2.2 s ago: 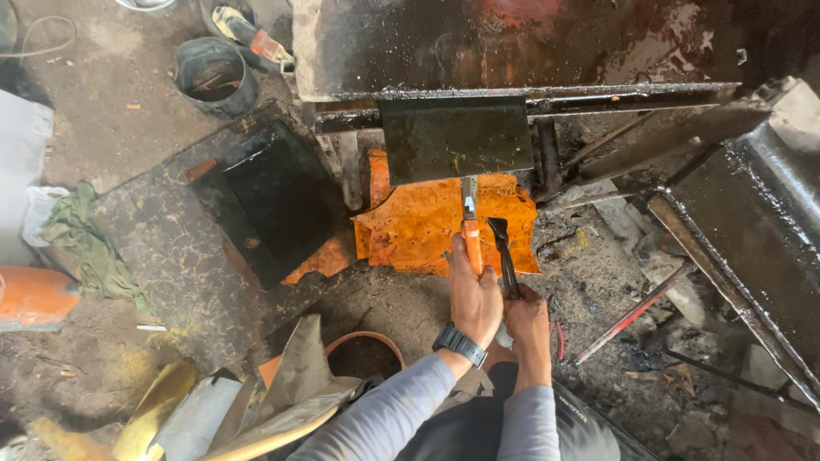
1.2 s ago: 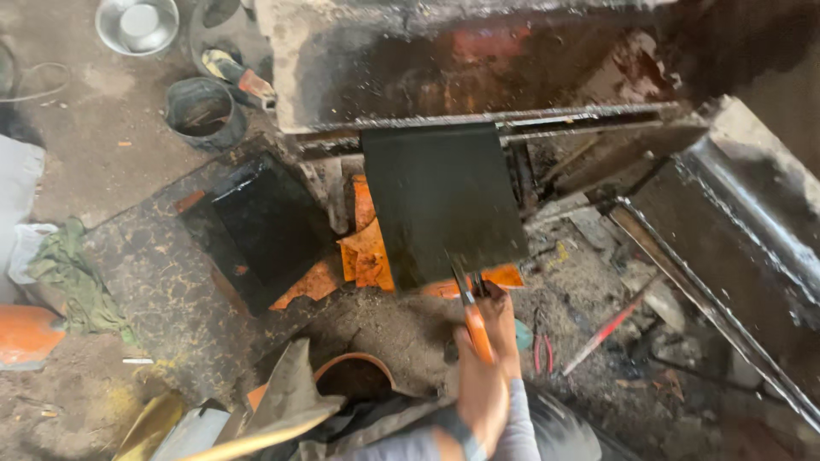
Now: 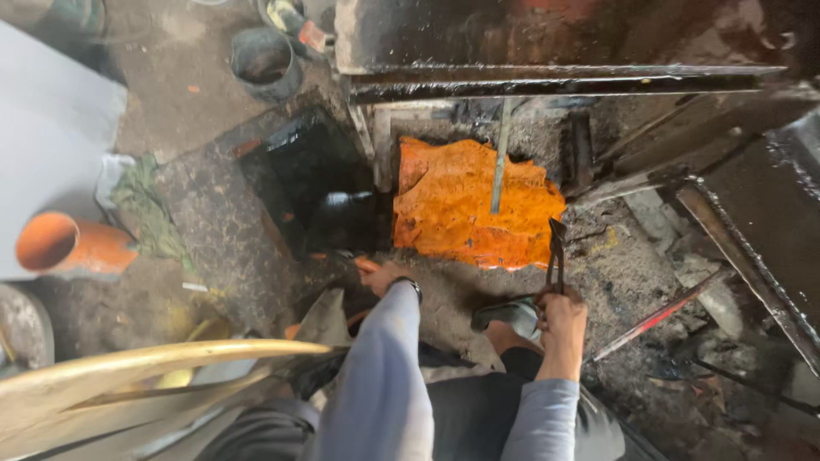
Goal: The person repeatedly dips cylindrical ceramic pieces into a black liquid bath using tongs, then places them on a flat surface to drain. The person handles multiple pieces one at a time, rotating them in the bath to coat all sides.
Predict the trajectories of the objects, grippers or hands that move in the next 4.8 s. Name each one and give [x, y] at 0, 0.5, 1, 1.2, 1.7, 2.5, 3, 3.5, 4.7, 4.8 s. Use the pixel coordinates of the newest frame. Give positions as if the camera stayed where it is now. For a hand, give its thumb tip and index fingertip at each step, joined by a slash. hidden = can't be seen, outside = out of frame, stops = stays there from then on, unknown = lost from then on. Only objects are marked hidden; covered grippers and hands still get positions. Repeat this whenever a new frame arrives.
dark glossy square sheet: [343, 220] [312, 182] [335, 140] [335, 140] hidden hidden hidden hidden hidden hidden
orange-handled pliers: [364, 264] [335, 235] [385, 222] [411, 234] [495, 273] outside outside outside outside outside
dark metal flat-jawed tongs: [556, 259] [546, 245] [556, 248] [542, 262] outside outside outside outside outside outside
left hand: [387, 262]/[373, 270] [361, 229]/[347, 248] [374, 224]/[367, 234] [388, 248]/[383, 255] [508, 293]/[507, 292] outside outside outside outside outside
right hand: [547, 296]/[546, 287] [540, 290]/[537, 279] [549, 296]/[548, 285] [533, 306]/[531, 303] outside outside outside outside outside outside

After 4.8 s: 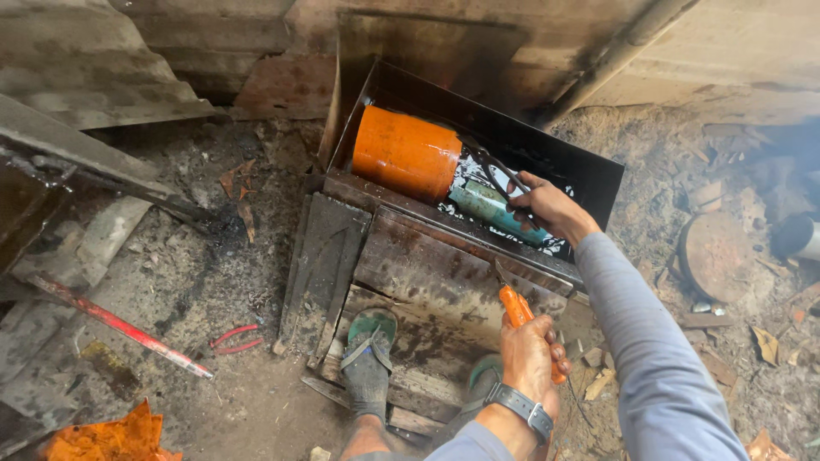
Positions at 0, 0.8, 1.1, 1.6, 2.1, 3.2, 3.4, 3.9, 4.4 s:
orange-handled pliers: [516, 307] [518, 311] [506, 304] [471, 293] [469, 290] [480, 290] [483, 288] [480, 291] [495, 290]
dark metal flat-jawed tongs: [495, 172] [494, 194] [478, 154] [479, 182] [487, 173] [496, 199] [500, 206] [507, 180] [548, 219]
left hand: [548, 324]/[534, 310] [550, 328]/[535, 312] [538, 320]/[521, 305] [503, 303]/[488, 294] [503, 303]/[489, 294] [514, 303]/[499, 293] [515, 304]/[499, 289] [513, 297]/[500, 291] [526, 301]/[512, 297]
right hand: [512, 200]/[509, 192] [546, 225]/[527, 206] [527, 196]/[513, 176] [508, 208]/[500, 202] [506, 194]/[502, 195] [535, 240]/[525, 229] [549, 242]/[532, 228] [549, 218]/[539, 203] [582, 244]/[576, 237]

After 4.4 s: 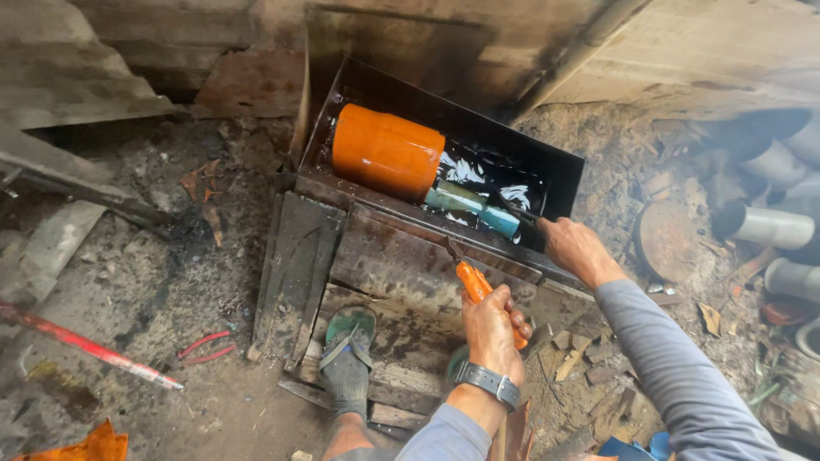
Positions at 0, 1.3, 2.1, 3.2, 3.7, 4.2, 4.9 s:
orange-handled pliers: [475, 283] [497, 301] stops
dark metal flat-jawed tongs: [518, 213] [516, 207] [517, 198] [535, 231] [546, 211] [553, 221] [501, 205]
narrow teal cylinder: [473, 207] [470, 205] [473, 198] [462, 199] [467, 189] [471, 188] [464, 202]
left hand: [506, 292]/[492, 289] [527, 312]/[513, 305] [530, 313]/[518, 304] stops
right hand: [551, 234]/[544, 228] [546, 233]/[535, 222] [538, 210]/[539, 211] [556, 245]/[549, 246] [563, 236]/[555, 234] [606, 247]/[584, 236] [531, 222]/[526, 215]

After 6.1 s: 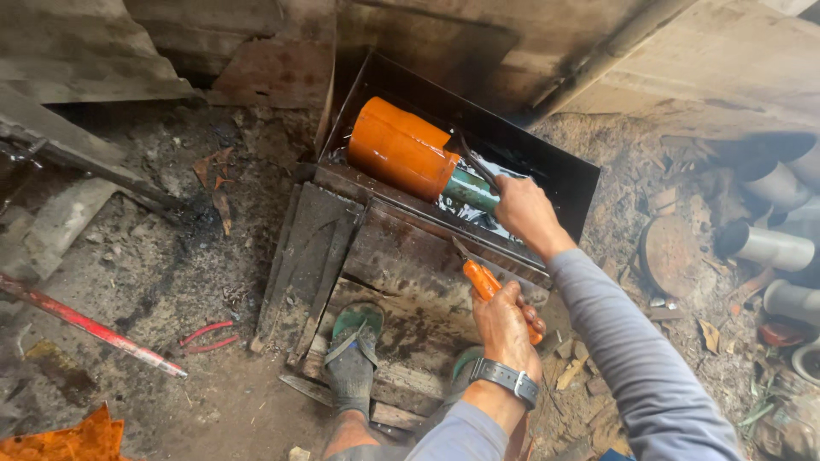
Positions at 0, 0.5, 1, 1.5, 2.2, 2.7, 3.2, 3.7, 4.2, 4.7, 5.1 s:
orange-handled pliers: [482, 279] [472, 278] [459, 275] [444, 277] [429, 284] [443, 284] [460, 282] [460, 283] [461, 284] [463, 286] [481, 298]
dark metal flat-jawed tongs: [477, 164] [471, 160] [448, 138] [406, 139] [519, 232] [525, 239] [533, 250] [535, 247] [532, 244] [523, 242] [519, 228]
left hand: [517, 286]/[502, 283] [506, 286]/[491, 279] [492, 277]/[479, 275] [479, 276]/[464, 270] [453, 274]/[454, 281] [460, 275]/[463, 285] [477, 276]/[478, 291] [477, 278]/[479, 288] [476, 280]/[478, 292] [481, 281]/[481, 293] [501, 294]/[500, 305]
right hand: [506, 198]/[500, 188] [497, 191]/[496, 183] [478, 161]/[451, 130] [434, 153]/[430, 142] [514, 263]/[518, 265] [509, 281]/[516, 282] [514, 284]/[522, 288] [513, 285]/[523, 286] [513, 288]/[519, 289] [513, 288]/[512, 282] [541, 264]/[526, 228]

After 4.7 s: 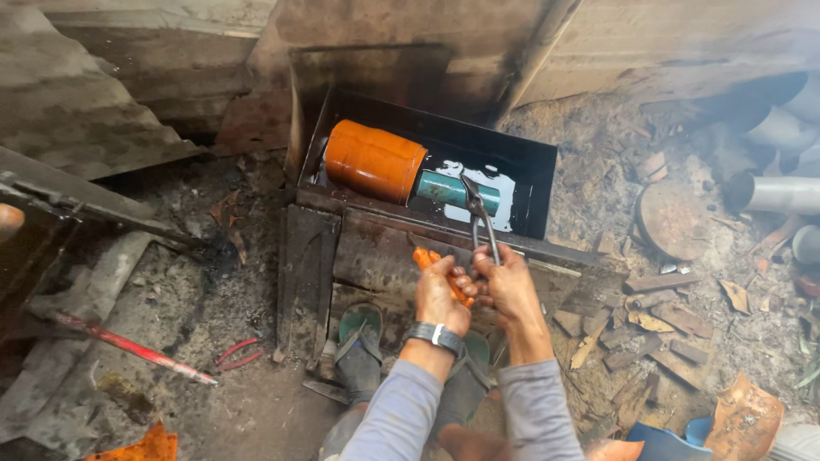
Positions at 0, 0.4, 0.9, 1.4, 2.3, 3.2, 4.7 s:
orange-handled pliers: [430, 262] [449, 272] [427, 261] [421, 258] [414, 255] [407, 257] [420, 257]
dark metal flat-jawed tongs: [479, 215] [485, 207] [478, 178] [476, 184] [468, 195] [471, 179] [493, 200]
left hand: [447, 256]/[448, 266] [468, 266]/[467, 276] [448, 258]/[447, 265] [444, 254]/[441, 261] [438, 252]/[436, 259] [431, 253]/[427, 259] [444, 255]/[439, 259]
right hand: [476, 258]/[476, 254] [510, 237]/[492, 205] [493, 198]/[478, 179] [502, 201]/[479, 184] [488, 201]/[472, 192] [489, 185]/[471, 176] [513, 207]/[500, 201]

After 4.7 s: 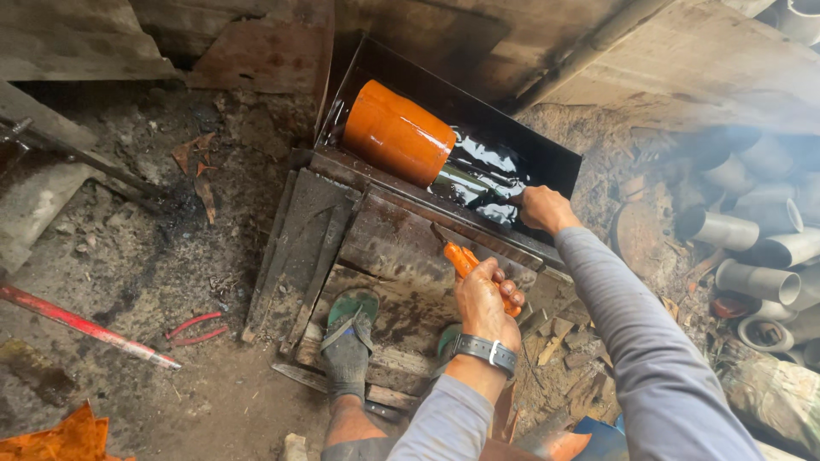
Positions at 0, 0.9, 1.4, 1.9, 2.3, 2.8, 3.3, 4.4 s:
dark metal flat-jawed tongs: [509, 200] [502, 201] [533, 182] [507, 169] [534, 177] [526, 186] [500, 183] [531, 183]
right hand: [530, 210]/[514, 202] [524, 209]/[520, 206] [555, 190]/[563, 185] [532, 184]/[538, 168] [560, 192]/[566, 195] [551, 198]/[554, 200] [520, 190]/[525, 192] [560, 189]/[566, 191]

